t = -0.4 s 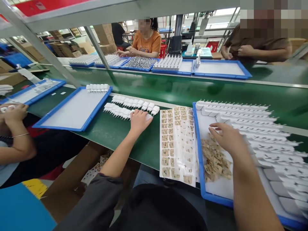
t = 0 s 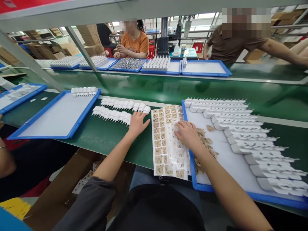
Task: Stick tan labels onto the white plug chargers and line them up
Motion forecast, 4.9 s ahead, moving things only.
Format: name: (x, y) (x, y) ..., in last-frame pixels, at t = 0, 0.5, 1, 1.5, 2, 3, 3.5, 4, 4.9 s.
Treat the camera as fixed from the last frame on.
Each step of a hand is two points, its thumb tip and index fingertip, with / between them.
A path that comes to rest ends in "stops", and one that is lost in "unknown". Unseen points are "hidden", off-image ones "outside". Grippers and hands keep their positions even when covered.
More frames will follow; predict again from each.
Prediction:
white plug charger: (193, 109) (193, 109) (193, 109) (193, 109) (197, 108) (179, 127) stops
tan label: hidden hidden (169, 117) (200, 124) (204, 125) (183, 134) (183, 128) (182, 127) (181, 130)
left hand: (149, 119)/(147, 114) (169, 127)/(168, 118) (170, 127)/(168, 118) (181, 121)/(181, 112) (198, 114)/(197, 109) (181, 134)/(182, 122) (182, 133)/(182, 124) (183, 133)/(182, 124) (181, 133)/(179, 127)
right hand: (176, 130)/(174, 126) (172, 121)/(172, 118) (170, 119)/(168, 121) (205, 121)/(205, 122) (208, 122)/(208, 123) (186, 130)/(186, 130) (187, 124)/(189, 125) (186, 124)/(187, 125) (183, 127)/(184, 124)

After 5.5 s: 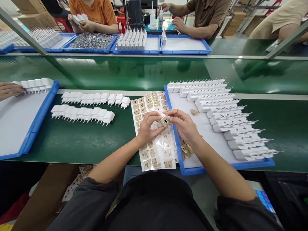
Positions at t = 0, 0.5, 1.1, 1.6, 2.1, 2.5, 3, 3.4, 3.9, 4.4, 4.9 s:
white plug charger: (164, 121) (164, 120) (165, 123) (164, 123) (164, 122) (164, 122) (153, 111) (118, 116) (115, 119) stops
tan label: (165, 121) (165, 121) (167, 124) (166, 125) (165, 123) (166, 123) (179, 113) hidden hidden hidden hidden
left hand: (166, 126)/(161, 119) (166, 126)/(163, 119) (167, 127)/(163, 122) (165, 126)/(165, 123) (166, 127)/(165, 121) (166, 127)/(164, 120) (156, 115)/(154, 108) (119, 117)/(119, 115) (153, 111)/(152, 103) (157, 112)/(155, 103) (157, 111)/(155, 103)
right hand: (168, 117)/(166, 115) (169, 118)/(169, 115) (170, 118)/(165, 115) (166, 119)/(164, 118) (167, 117)/(165, 116) (170, 116)/(167, 115) (181, 111)/(180, 112) (178, 113)/(175, 112) (159, 122)/(156, 119) (160, 109)/(160, 106) (160, 108)/(160, 106)

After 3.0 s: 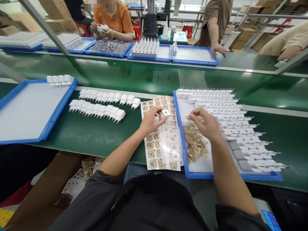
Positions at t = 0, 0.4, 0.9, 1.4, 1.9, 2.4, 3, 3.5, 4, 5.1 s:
white plug charger: (165, 114) (129, 116) (126, 118) stops
white plug charger: (179, 94) (179, 94) (179, 94) (179, 94) (179, 94) (179, 94) (179, 94) (181, 97) (163, 119) (168, 122)
tan label: hidden hidden hidden hidden hidden (167, 110) (185, 114) (184, 116) (167, 133) (172, 122)
left hand: (167, 118)/(165, 111) (130, 116)/(130, 114) (162, 114)/(162, 106) (166, 115)/(164, 107) (166, 114)/(164, 107) (166, 115)/(164, 107) (173, 105)/(172, 95) (182, 100)/(180, 91) (164, 125)/(164, 114) (169, 129)/(170, 117)
right hand: (191, 116)/(189, 117) (187, 118)/(184, 117) (168, 125)/(164, 122) (169, 113)/(169, 110) (169, 112)/(169, 110) (169, 110)/(168, 111) (189, 112)/(187, 113) (188, 114)/(185, 114) (170, 129)/(169, 130) (176, 119)/(176, 119)

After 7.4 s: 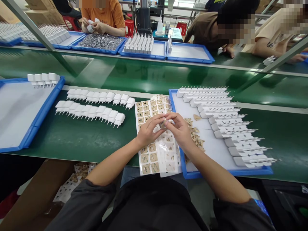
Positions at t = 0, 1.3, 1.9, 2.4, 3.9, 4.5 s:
white plug charger: (164, 123) (135, 116) hidden hidden hidden hidden
white plug charger: (180, 93) (180, 93) (180, 93) (180, 93) (180, 93) (166, 117)
tan label: hidden hidden hidden hidden (179, 119) (173, 132)
left hand: (166, 129)/(166, 120) (137, 117)/(134, 117) (156, 119)/(154, 107) unknown
right hand: (165, 122)/(167, 120) (187, 114)/(185, 114) (164, 119)/(162, 114) (158, 112)/(158, 111) (184, 117)/(183, 118) (174, 126)/(174, 125)

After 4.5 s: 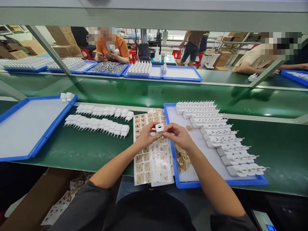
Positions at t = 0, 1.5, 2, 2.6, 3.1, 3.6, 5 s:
tan label: (162, 139) (162, 128) (161, 129) (161, 130) (161, 131) (161, 129) hidden
left hand: (163, 134)/(161, 124) (162, 134)/(159, 125) (162, 134)/(160, 126) (161, 134)/(158, 128) (161, 134)/(159, 129) (161, 135)/(157, 127) (63, 126)/(58, 132)
right hand: (163, 133)/(164, 133) (165, 125)/(167, 125) (164, 126)/(166, 125) (163, 127)/(163, 125) (163, 128)/(163, 126) (162, 130)/(161, 122) (174, 127)/(174, 125)

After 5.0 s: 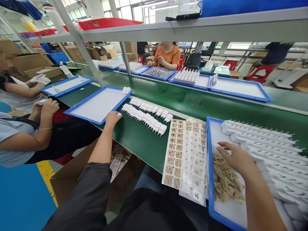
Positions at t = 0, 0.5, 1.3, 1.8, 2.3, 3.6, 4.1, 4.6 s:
white plug charger: (227, 131) (227, 131) (227, 131) (227, 131) (233, 130) (201, 139) (199, 141) (199, 141)
tan label: hidden hidden (196, 128) (209, 143) (214, 158) (205, 147) (201, 143) (200, 142)
left hand: (123, 112)/(119, 115) (178, 129)/(179, 126) (195, 134)/(195, 127) (195, 133)/(195, 128) (232, 135)/(234, 127) (200, 147)/(199, 137) (203, 148)/(199, 139) (203, 148)/(199, 139)
right hand: (218, 147)/(217, 145) (198, 143)/(196, 138) (199, 129)/(198, 130) (211, 140)/(210, 142) (218, 153)/(217, 155) (210, 143)/(210, 145) (208, 142)/(208, 142) (207, 141)/(207, 142)

